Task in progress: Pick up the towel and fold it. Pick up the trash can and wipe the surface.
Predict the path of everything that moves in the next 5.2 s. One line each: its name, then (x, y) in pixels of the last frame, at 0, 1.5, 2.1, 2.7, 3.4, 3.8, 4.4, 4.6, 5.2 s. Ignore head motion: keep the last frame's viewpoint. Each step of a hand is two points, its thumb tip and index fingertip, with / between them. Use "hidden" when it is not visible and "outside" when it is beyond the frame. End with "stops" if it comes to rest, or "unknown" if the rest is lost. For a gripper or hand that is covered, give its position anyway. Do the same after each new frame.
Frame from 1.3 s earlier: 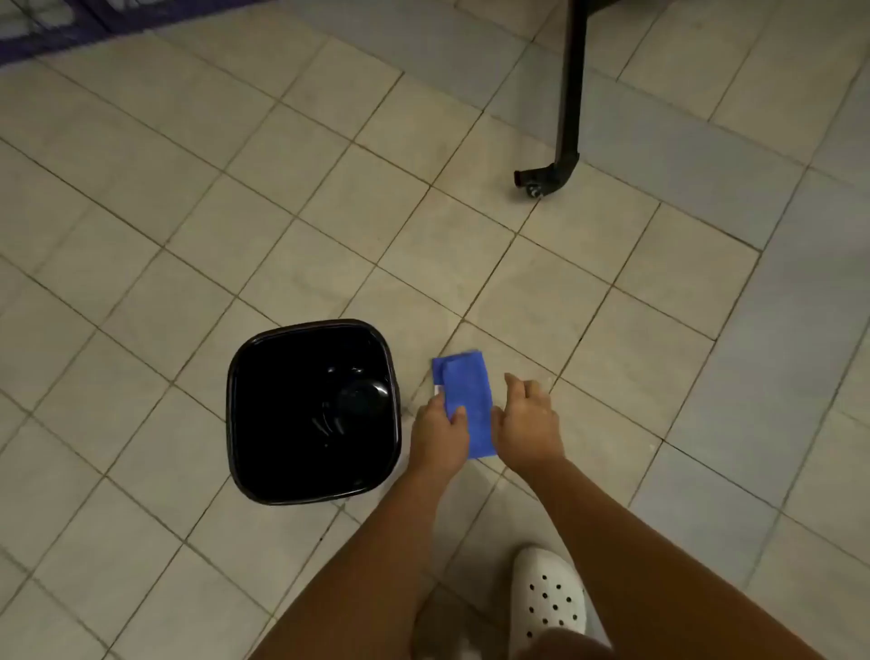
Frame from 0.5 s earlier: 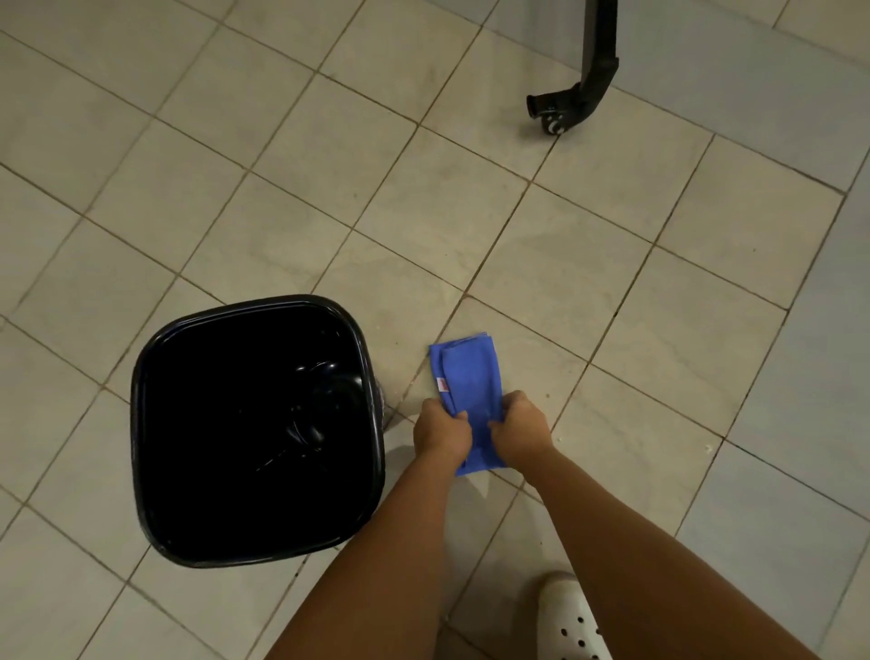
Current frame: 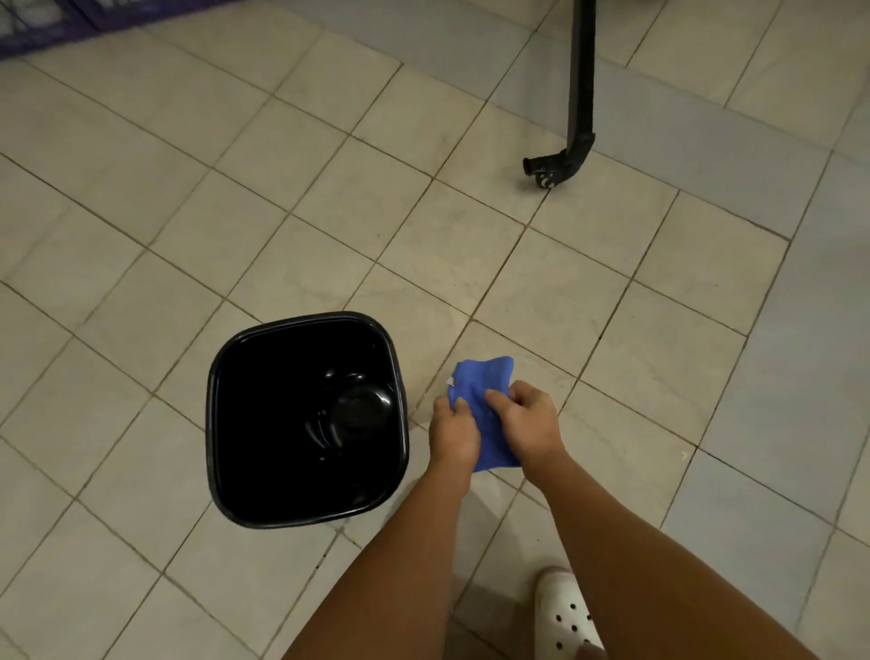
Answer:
blue towel: (484, 411) (460, 420) (457, 395) (491, 379) (511, 387) (487, 412) (441, 446) (449, 458) (430, 462)
black plastic trash can: (310, 419) (310, 419) (310, 419) (310, 419) (286, 415) (321, 438) (351, 447) (357, 440) (359, 430)
left hand: (460, 395)/(461, 397) (412, 399)/(427, 382) (431, 379)/(415, 324) (410, 367)/(382, 335) (392, 381)/(365, 365) (286, 402)/(301, 397) (269, 396)/(301, 404) (280, 384)/(304, 399) (277, 379)/(292, 387)
right hand: (487, 394)/(503, 410) (535, 379)/(498, 388) (462, 388)/(469, 363) (486, 369)/(487, 338) (504, 392)/(507, 360) (507, 417)/(491, 390) (441, 468)/(447, 417) (442, 494)/(440, 442) (441, 498)/(424, 430)

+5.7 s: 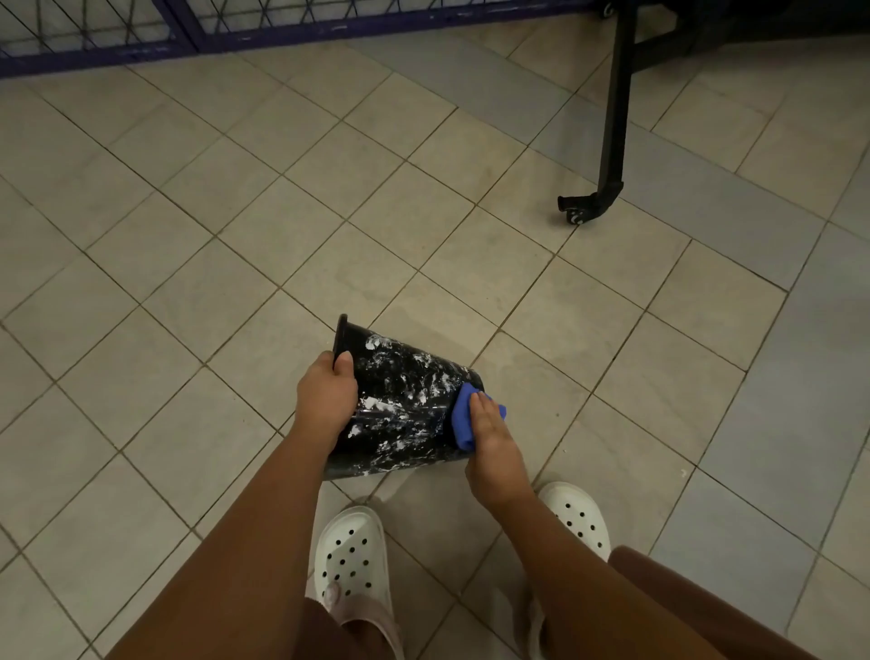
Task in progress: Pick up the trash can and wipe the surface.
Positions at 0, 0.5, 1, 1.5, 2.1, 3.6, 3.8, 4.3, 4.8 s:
blue towel: (472, 415) (476, 412) (476, 413) (467, 423) (463, 410) (467, 407) (453, 408) (448, 398) (450, 397)
black plastic trash can: (402, 403) (402, 395) (403, 390) (403, 388) (397, 392) (399, 384) stops
left hand: (341, 349)/(349, 365) (343, 344)/(349, 358) (345, 341)/(348, 352) (345, 339)/(346, 349) (336, 337)/(345, 354) (340, 335)/(351, 337) stops
right hand: (482, 446)/(481, 390) (485, 440)/(482, 388) (483, 442)/(477, 393) (474, 451)/(469, 397) (469, 440)/(466, 382) (469, 449)/(466, 395) (456, 453)/(438, 401) (450, 438)/(435, 385) (454, 426)/(446, 373)

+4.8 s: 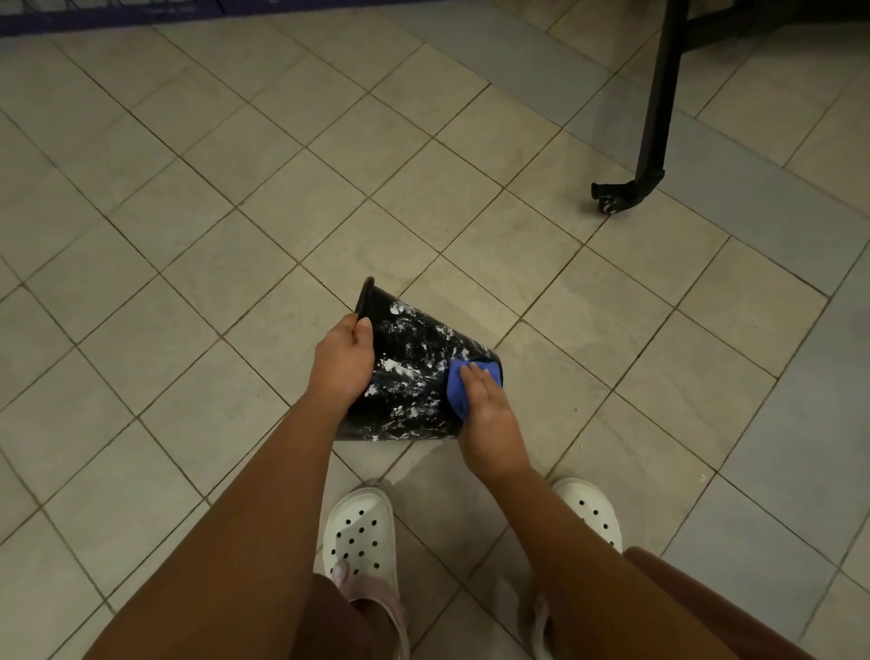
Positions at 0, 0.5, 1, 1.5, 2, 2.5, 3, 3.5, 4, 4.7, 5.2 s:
blue towel: (470, 385) (476, 387) (480, 388) (482, 392) (465, 390) (462, 380) (477, 387) (478, 401) (489, 403) (479, 391) (482, 414)
left hand: (364, 314)/(372, 319) (365, 312)/(371, 312) (372, 315)/(377, 314) (370, 317)/(376, 314) (372, 319)/(379, 314) (371, 324)/(379, 320) (364, 323)/(373, 322) (374, 309)/(390, 320) (376, 315)/(392, 328) (373, 320)/(387, 324) (372, 323)/(385, 326)
right hand: (473, 415)/(468, 360) (477, 411)/(477, 358) (480, 415)/(484, 363) (480, 420)/(479, 368) (463, 417)/(462, 366) (462, 409)/(454, 355) (474, 411)/(476, 358) (460, 414)/(472, 384) (471, 426)/(484, 385) (474, 406)/(484, 360) (482, 407)/(488, 382)

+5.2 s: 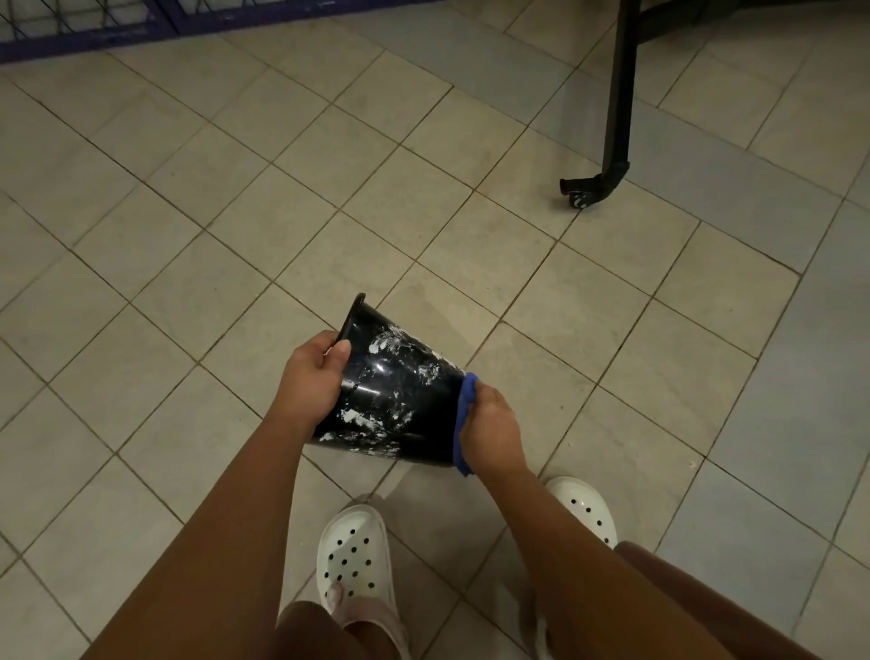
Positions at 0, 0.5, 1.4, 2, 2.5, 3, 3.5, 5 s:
blue towel: (465, 422) (463, 419) (465, 418) (466, 426) (468, 415) (463, 406) (453, 397) (471, 417)
black plastic trash can: (390, 391) (392, 386) (394, 395) (393, 403) (387, 408) (392, 409) (391, 408) (414, 434)
left hand: (343, 340)/(358, 343) (344, 337)/(357, 339) (347, 342)/(359, 341) (344, 343)/(350, 346) (352, 337)/(366, 351) (350, 342)/(365, 356) (351, 344)/(361, 363) (384, 363)/(388, 359)
right hand: (464, 415)/(469, 389) (471, 413)/(465, 395) (470, 402)/(463, 392) (471, 408)/(474, 399) (457, 436)/(468, 400) (458, 439)/(461, 401) (457, 422)/(454, 385) (465, 425)/(476, 407)

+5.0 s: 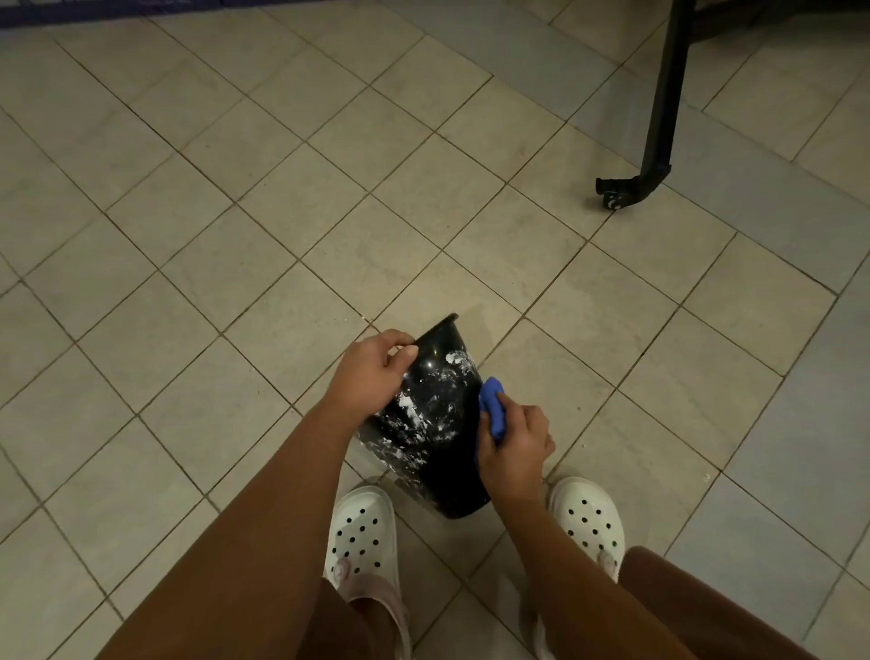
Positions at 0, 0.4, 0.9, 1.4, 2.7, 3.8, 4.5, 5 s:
blue towel: (492, 408) (492, 403) (474, 394) (461, 382) (453, 366) (515, 382) (478, 414) (461, 403)
black plastic trash can: (435, 419) (431, 387) (428, 380) (429, 374) (428, 381) stops
left hand: (411, 347)/(414, 343) (390, 324)/(390, 324) (376, 322)/(379, 323) (377, 320)/(380, 321) (370, 325)/(377, 335) (383, 341)/(392, 340) (381, 319)/(391, 318) (376, 317)/(386, 326)
right hand: (485, 415)/(497, 398) (479, 433)/(494, 396) (462, 426)/(476, 382) (451, 417)/(460, 368) (448, 384)/(456, 342) (508, 383)/(527, 348) (470, 449)/(480, 390) (459, 434)/(463, 381)

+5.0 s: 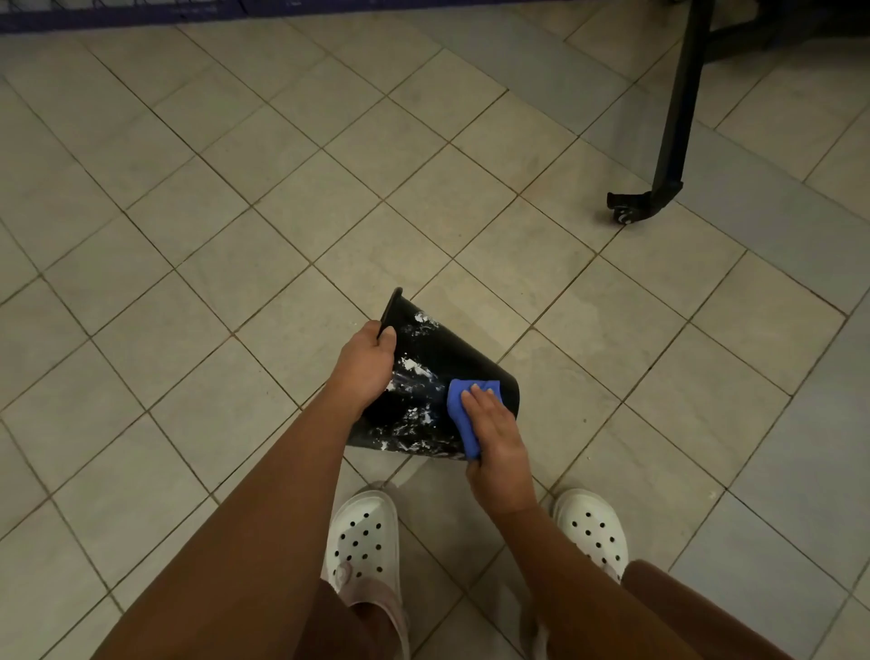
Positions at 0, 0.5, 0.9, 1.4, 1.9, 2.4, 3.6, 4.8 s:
blue towel: (469, 411) (456, 408) (448, 386) (439, 385) (430, 382) (435, 383) (425, 380) (446, 377)
left hand: (389, 324)/(398, 332) (391, 324)/(402, 334) (393, 326)/(407, 334) (392, 329)/(406, 338) (397, 328)/(412, 339) (396, 332)/(411, 342) (401, 340)/(416, 348) (404, 335)/(417, 342)
right hand: (466, 442)/(471, 389) (449, 443)/(453, 387) (448, 421)/(451, 368) (443, 419)/(439, 365) (435, 420)/(432, 364) (422, 416)/(437, 366) (417, 415)/(413, 365) (438, 405)/(442, 355)

